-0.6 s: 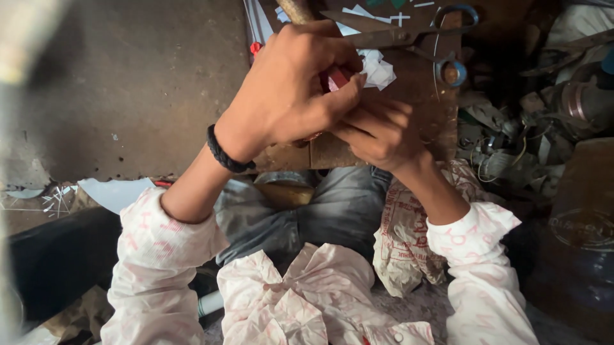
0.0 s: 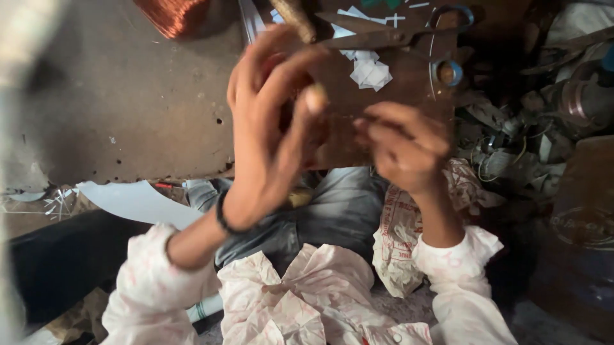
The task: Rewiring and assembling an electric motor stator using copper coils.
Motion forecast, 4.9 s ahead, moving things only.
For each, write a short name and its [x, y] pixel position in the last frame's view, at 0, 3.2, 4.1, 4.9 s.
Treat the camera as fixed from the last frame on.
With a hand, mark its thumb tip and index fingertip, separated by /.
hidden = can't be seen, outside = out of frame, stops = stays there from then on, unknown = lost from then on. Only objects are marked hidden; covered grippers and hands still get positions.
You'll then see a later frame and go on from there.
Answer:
red motor stator with copper windings: [299, 103] [323, 131] stops
copper wire coil loop: hidden hidden [327, 232] [352, 226]
right hand: [373, 125]/[362, 120] [309, 287]/[345, 228] [322, 238]/[324, 206] [351, 220]/[380, 192]

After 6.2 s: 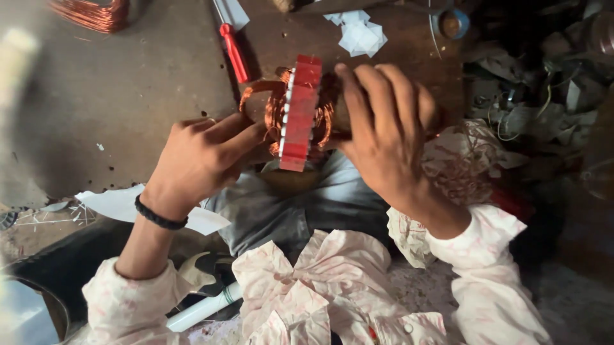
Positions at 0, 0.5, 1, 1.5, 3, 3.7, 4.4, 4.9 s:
red motor stator with copper windings: [300, 113] [299, 113] [296, 110] [297, 112] [296, 112] [297, 92] [298, 97] [300, 98]
copper wire coil loop: [331, 113] [338, 100] [328, 101] [336, 106] [349, 122] [351, 117] [353, 101] [353, 99]
small white insulation paper piece: hidden hidden hidden hidden [391, 110] [463, 129] [319, 106] [319, 108]
left hand: [245, 160]/[262, 127] [263, 135]/[250, 107] [269, 134]/[271, 102] [263, 120]/[264, 103] [290, 162]/[263, 128] [307, 159]/[273, 111] [303, 160]/[271, 115] [301, 164]/[275, 110]
right hand: [328, 128]/[347, 79] [348, 118]/[346, 115] [332, 119]/[329, 107] [337, 117]/[346, 125] [396, 130]/[387, 118] [473, 151]/[461, 132] [337, 111]/[340, 109] [334, 120]/[345, 126]

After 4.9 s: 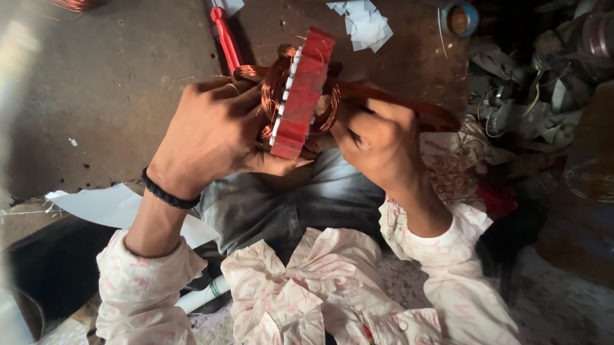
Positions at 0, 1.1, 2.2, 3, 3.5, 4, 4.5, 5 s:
red motor stator with copper windings: [301, 93] [298, 95] [283, 92] [286, 91] [280, 99] [279, 107] stops
copper wire coil loop: [357, 96] [357, 95] [346, 100] [331, 126] [321, 134] [326, 131] stops
left hand: [300, 162]/[274, 104] [300, 169]/[268, 102] [296, 150]/[256, 65] [295, 94]/[235, 29] [227, 123]/[239, 92] [244, 135]/[246, 123] [271, 138]/[290, 93] [241, 148]/[252, 131]
right hand: [335, 116]/[347, 123] [331, 109]/[327, 96] [331, 116]/[311, 101] [342, 106]/[344, 90] [332, 129]/[333, 128] [323, 140]/[328, 136] [318, 132]/[318, 116] [327, 137]/[326, 127]

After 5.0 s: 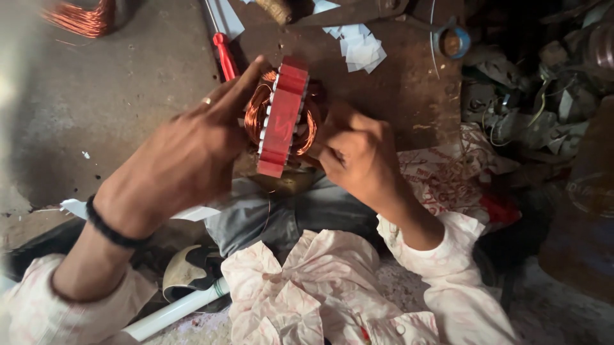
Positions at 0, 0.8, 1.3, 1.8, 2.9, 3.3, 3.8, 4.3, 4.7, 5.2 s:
red motor stator with copper windings: [281, 117] [286, 111] [271, 128] [265, 128] [271, 126] [272, 131] [281, 117] [299, 101] [257, 99] [266, 120]
copper wire coil loop: [324, 139] [347, 168] [346, 172] [311, 168] [306, 164] [316, 174] [310, 160] [316, 161] [324, 158] [348, 138]
small white insulation paper piece: hidden [395, 138] [405, 142] [296, 136] [286, 132] [291, 138] hidden hidden hidden hidden
left hand: [242, 157]/[252, 141] [281, 156]/[266, 110] [281, 170]/[263, 123] [275, 172]/[261, 124] [280, 169]/[257, 118] [279, 175]/[253, 120] [286, 149]/[263, 97] [315, 106]/[291, 16] [273, 90]/[258, 63] [265, 145]/[204, 99]
right hand: [324, 146]/[322, 137] [398, 146]/[391, 143] [423, 140]/[414, 133] [302, 142]/[302, 128] [301, 139]/[298, 130] [305, 128]/[319, 116] [313, 146]/[306, 124] [315, 154]/[316, 135] [388, 165]/[354, 173] [421, 165]/[405, 180]

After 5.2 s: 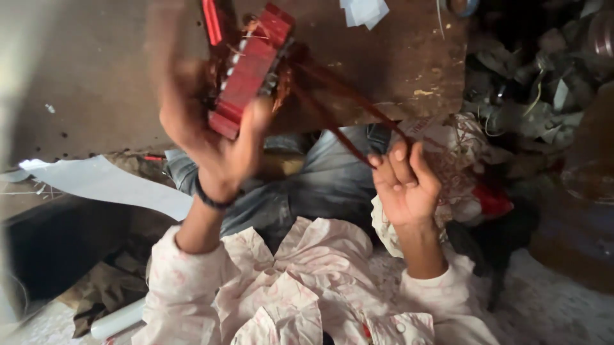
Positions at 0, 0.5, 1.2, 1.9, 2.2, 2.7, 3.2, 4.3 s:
red motor stator with copper windings: [251, 71] [252, 94] [252, 94] [252, 94] [278, 90] [254, 108] [274, 100] [271, 83]
copper wire coil loop: [345, 110] [341, 141] [325, 132] [330, 95] [323, 94] [332, 112] [348, 75] [354, 92]
left hand: [251, 105]/[180, 45] [344, 203]/[354, 188] [315, 159]/[319, 139] [244, 162]/[188, 94] [244, 103]/[255, 108] [243, 135]/[255, 122] [227, 122]/[237, 114] [253, 87]/[246, 75]
right hand: [422, 142]/[403, 158] [384, 219]/[391, 209] [311, 129]/[308, 69] [337, 97]/[326, 34] [327, 72]/[308, 26] [328, 170]/[328, 173] [342, 104]/[354, 108] [325, 100]/[325, 105]

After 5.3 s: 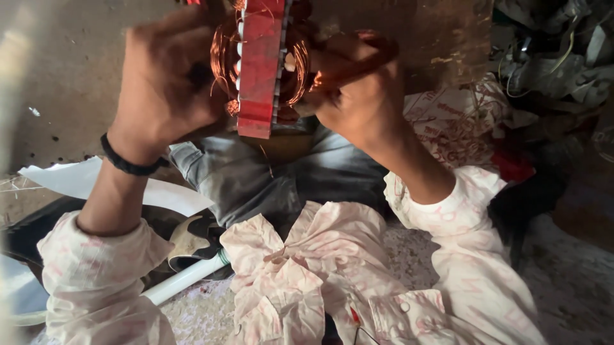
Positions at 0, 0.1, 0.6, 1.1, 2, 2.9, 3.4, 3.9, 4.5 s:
red motor stator with copper windings: [260, 59] [257, 58] [260, 48] [264, 54] [275, 50] [277, 55] [273, 56] [277, 56] [273, 72]
copper wire coil loop: [353, 62] [353, 56] [348, 61] [348, 65] [352, 60] [357, 56] [346, 66] [350, 66] [324, 54]
small white insulation paper piece: hidden hidden hidden [390, 77] [301, 60] [303, 55] hidden hidden hidden
left hand: [231, 73]/[235, 47] [237, 70]/[229, 49] [226, 89]/[234, 55] [236, 80]/[236, 50] [232, 74]/[234, 59] [234, 70]/[234, 58] [230, 75]/[224, 62] [234, 71]/[234, 53] [231, 82]/[249, 83]
right hand: [294, 83]/[298, 55] [284, 82]/[294, 56] outside [392, 94]/[381, 86] [335, 84]/[332, 82] [323, 79]/[321, 74] [416, 5]/outside [283, 145]/[300, 124] [330, 81]/[325, 75]

